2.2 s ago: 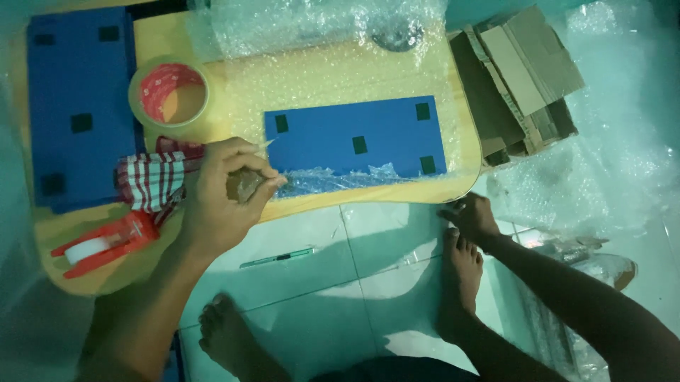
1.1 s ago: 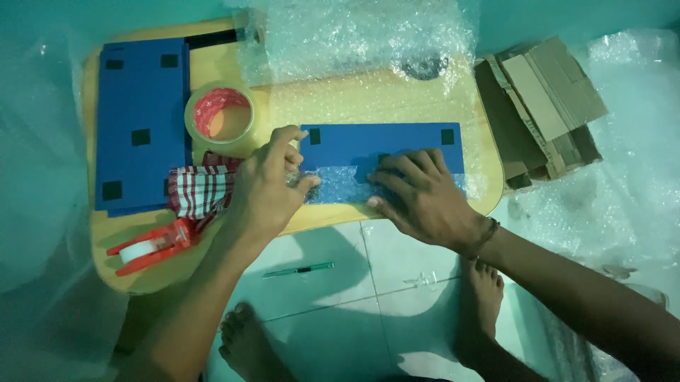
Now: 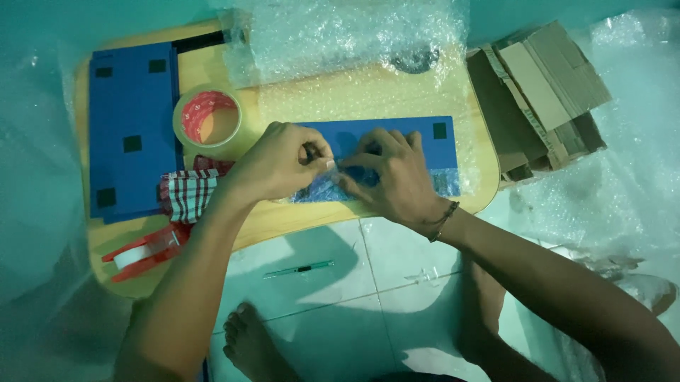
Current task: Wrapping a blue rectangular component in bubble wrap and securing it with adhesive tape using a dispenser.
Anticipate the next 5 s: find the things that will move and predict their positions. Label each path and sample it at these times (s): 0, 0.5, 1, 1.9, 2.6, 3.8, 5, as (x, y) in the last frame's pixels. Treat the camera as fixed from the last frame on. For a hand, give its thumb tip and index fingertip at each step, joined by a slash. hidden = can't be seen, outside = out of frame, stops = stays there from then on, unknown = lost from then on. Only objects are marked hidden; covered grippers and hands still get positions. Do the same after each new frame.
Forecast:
red tape dispenser: (147, 251) (147, 251) (147, 251) (147, 251) (147, 251) hidden (244, 238)
left hand: (323, 161)/(325, 163) (327, 163)/(327, 155) (327, 172)/(324, 158) (316, 148)/(317, 134) (331, 141)/(313, 134) (221, 241)/(195, 210) (234, 260)/(235, 218)
right hand: (339, 175)/(348, 169) (342, 177)/(348, 170) (338, 173)/(350, 168) (341, 176)/(356, 137) (343, 174)/(355, 132) (437, 174)/(414, 143) (278, 254)/(286, 247)

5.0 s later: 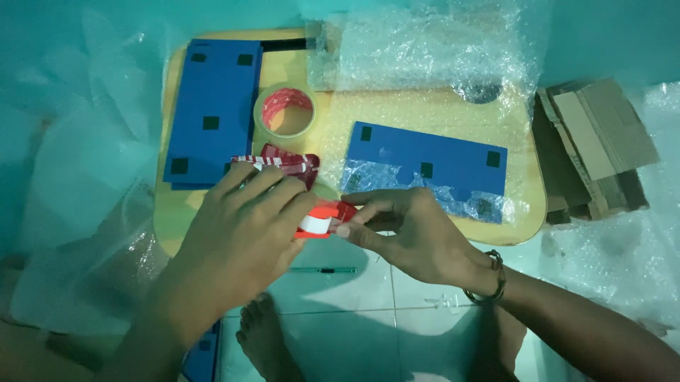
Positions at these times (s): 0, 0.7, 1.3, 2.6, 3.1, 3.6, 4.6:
red tape dispenser: (317, 220) (316, 209) (323, 213) (201, 222) stops
piece of clear tape: hidden hidden (371, 225) (395, 207) (387, 223) (462, 185) (442, 191)
left hand: (300, 239)/(311, 201) (293, 227)/(305, 183) (294, 239)/(313, 184) (189, 249)/(195, 191) (388, 226)/(378, 222) (465, 192)/(457, 185) (438, 183)/(432, 183)
right hand: (343, 240)/(348, 236) (369, 233)/(395, 244) (372, 240)/(396, 238) (402, 227)/(399, 212) (391, 240)/(390, 229) (474, 193)/(476, 173) (452, 206)/(461, 165)

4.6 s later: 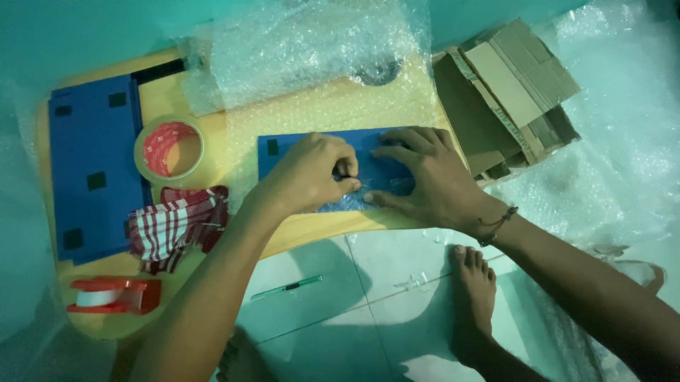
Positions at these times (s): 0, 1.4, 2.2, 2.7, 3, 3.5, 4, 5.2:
red tape dispenser: (115, 296) (115, 296) (115, 298) (125, 291) (203, 283) (239, 264) (224, 252) (150, 253)
piece of clear tape: hidden hidden hidden hidden hidden hidden (278, 257) (316, 228)
left hand: (352, 180)/(345, 182) (355, 161)/(348, 152) (125, 311)/(116, 245) (125, 300)/(127, 274) (209, 304)/(204, 267) (226, 286)/(233, 244) (206, 273)/(200, 229) (153, 286)/(127, 231)
right hand: (372, 200)/(372, 154) (367, 192)/(372, 133) (402, 159)/(396, 147) (342, 194)/(330, 166) (282, 264)/(272, 236) (273, 278)/(282, 268) (291, 268)/(300, 271) (344, 241)/(322, 233)

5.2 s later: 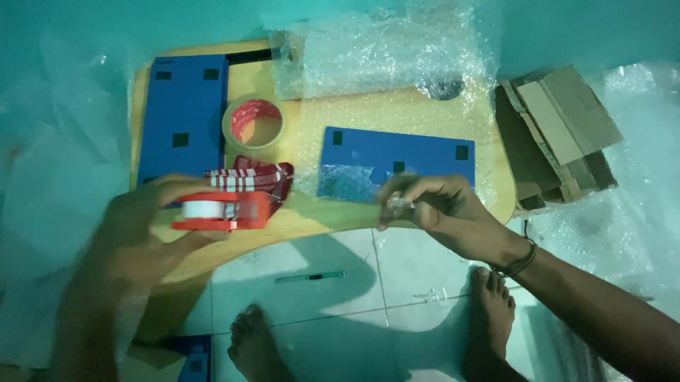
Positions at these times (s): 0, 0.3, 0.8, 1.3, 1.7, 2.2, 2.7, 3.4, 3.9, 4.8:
blue rectangular panel with black pads: (397, 169) (397, 169) (397, 169) (397, 169) (397, 169) (397, 169) (397, 169) (397, 169) (397, 169) (401, 197)
bubble wrap sheet: (396, 133) (396, 133) (396, 133) (396, 133) (396, 133) (396, 133) (396, 133) (396, 133) (396, 133) (396, 154)
red tape dispenser: (221, 210) (170, 242) stops
piece of clear tape: (399, 204) (396, 195) (387, 213) (428, 191) (498, 165) (475, 189) (468, 184) (463, 181) hidden hidden
left hand: (220, 240)/(210, 186) (165, 269)/(174, 230) (173, 270)/(163, 214) (426, 189)/(417, 186) (490, 165)/(488, 165) (466, 180)/(458, 188) (459, 175)/(457, 177) (463, 177)/(452, 159) (434, 145)/(420, 146) (323, 244)/(353, 217)
right hand: (425, 218)/(403, 209) (405, 220)/(399, 207) (399, 235)/(406, 140) (431, 220)/(455, 131) (490, 194)/(499, 157) (490, 184)/(493, 158) (481, 191)/(493, 143) (484, 198)/(491, 139) (467, 217)/(472, 197) (468, 257)/(464, 233)

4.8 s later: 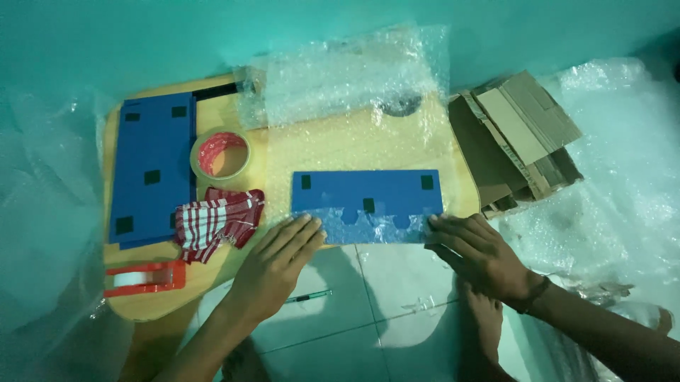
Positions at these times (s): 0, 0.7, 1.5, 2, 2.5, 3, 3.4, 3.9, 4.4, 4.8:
blue rectangular panel with black pads: (368, 207) (378, 203) (373, 198) (378, 198) stops
bubble wrap sheet: (360, 167) (360, 162) (362, 169) (374, 171) stops
left hand: (295, 260)/(321, 232) (284, 229)/(298, 205) (303, 168)/(298, 159) (252, 215)/(260, 208) (241, 211)/(267, 185) (262, 199)/(271, 195) (263, 196)/(275, 195) (260, 196)/(271, 199) (263, 206)/(262, 191) (261, 201)/(267, 181)
right hand: (438, 258)/(430, 235) (491, 205)/(467, 184) (447, 167)/(442, 156) (364, 203)/(356, 178) (285, 232)/(278, 204) (290, 224)/(279, 196) (286, 215)/(286, 201) (282, 213)/(285, 202) (293, 211)/(290, 195) (292, 212)/(290, 195)

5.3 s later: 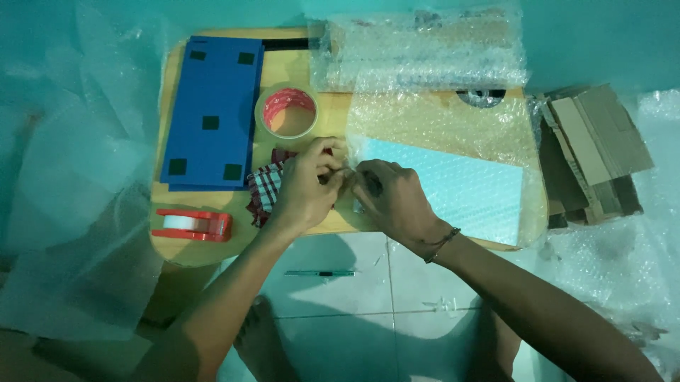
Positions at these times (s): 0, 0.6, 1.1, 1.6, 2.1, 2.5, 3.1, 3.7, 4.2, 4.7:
blue rectangular panel with black pads: (440, 192) (440, 192) (440, 192) (440, 192) (440, 192) (440, 192) (440, 192) (429, 200) (434, 217) (449, 225)
bubble wrap sheet: (442, 163) (442, 163) (442, 163) (442, 163) (442, 163) (442, 163) (442, 163) (428, 168) (432, 182) (444, 190)
red and white checked cloth: (272, 186) (294, 180) (302, 189) stops
left hand: (344, 173)/(347, 145) (319, 135)/(322, 155) (335, 268)/(341, 252) (358, 282)/(365, 283) (371, 316)/(373, 302) (399, 330)/(404, 312) (446, 237)/(433, 204) (412, 222)/(375, 174) (392, 259)/(370, 198) (394, 271)/(409, 220)
right hand: (353, 183)/(360, 171) (358, 189)/(361, 173) (363, 224)/(358, 201) (373, 274)/(371, 285) (431, 294)/(414, 282) (482, 294)/(470, 291) (475, 272)/(481, 284) (444, 250)/(480, 192) (475, 270)/(502, 210) (515, 273)/(522, 226)

